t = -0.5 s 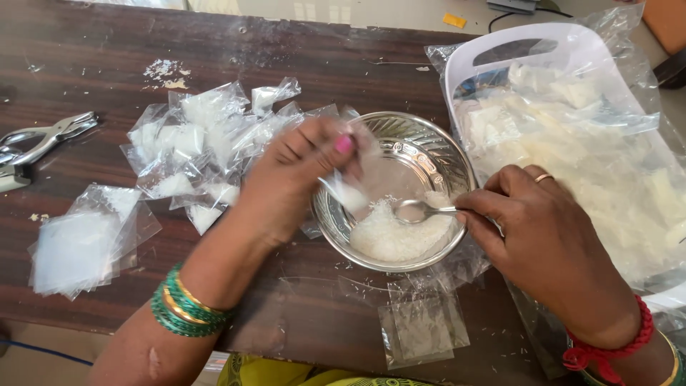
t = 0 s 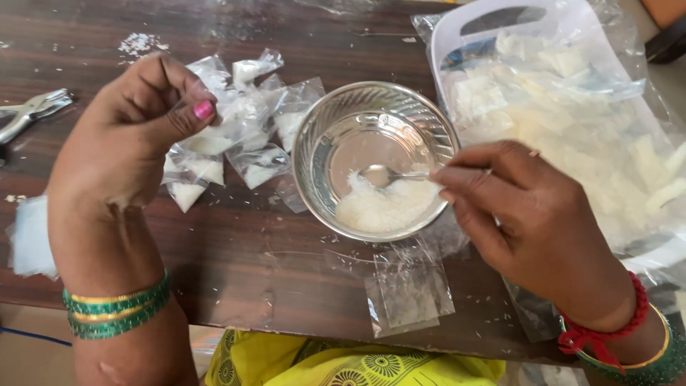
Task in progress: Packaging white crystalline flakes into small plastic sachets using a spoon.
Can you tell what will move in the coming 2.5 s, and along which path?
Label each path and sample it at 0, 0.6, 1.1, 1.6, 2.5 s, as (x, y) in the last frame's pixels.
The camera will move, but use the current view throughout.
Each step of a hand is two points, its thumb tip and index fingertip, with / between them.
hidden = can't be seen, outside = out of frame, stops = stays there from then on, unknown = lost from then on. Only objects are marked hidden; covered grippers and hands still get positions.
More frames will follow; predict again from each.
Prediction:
empty clear plastic sachet: (413, 285) (399, 280) (410, 261) (404, 203) (406, 204)
left hand: (204, 106)/(198, 99) (197, 133)/(156, 99) (382, 270)/(403, 195) (388, 190)/(361, 187) (388, 204)/(381, 220)
right hand: (455, 195)/(444, 173) (422, 318)/(426, 287) (423, 261)/(419, 250) (418, 205)/(415, 201) (424, 206)/(433, 220)

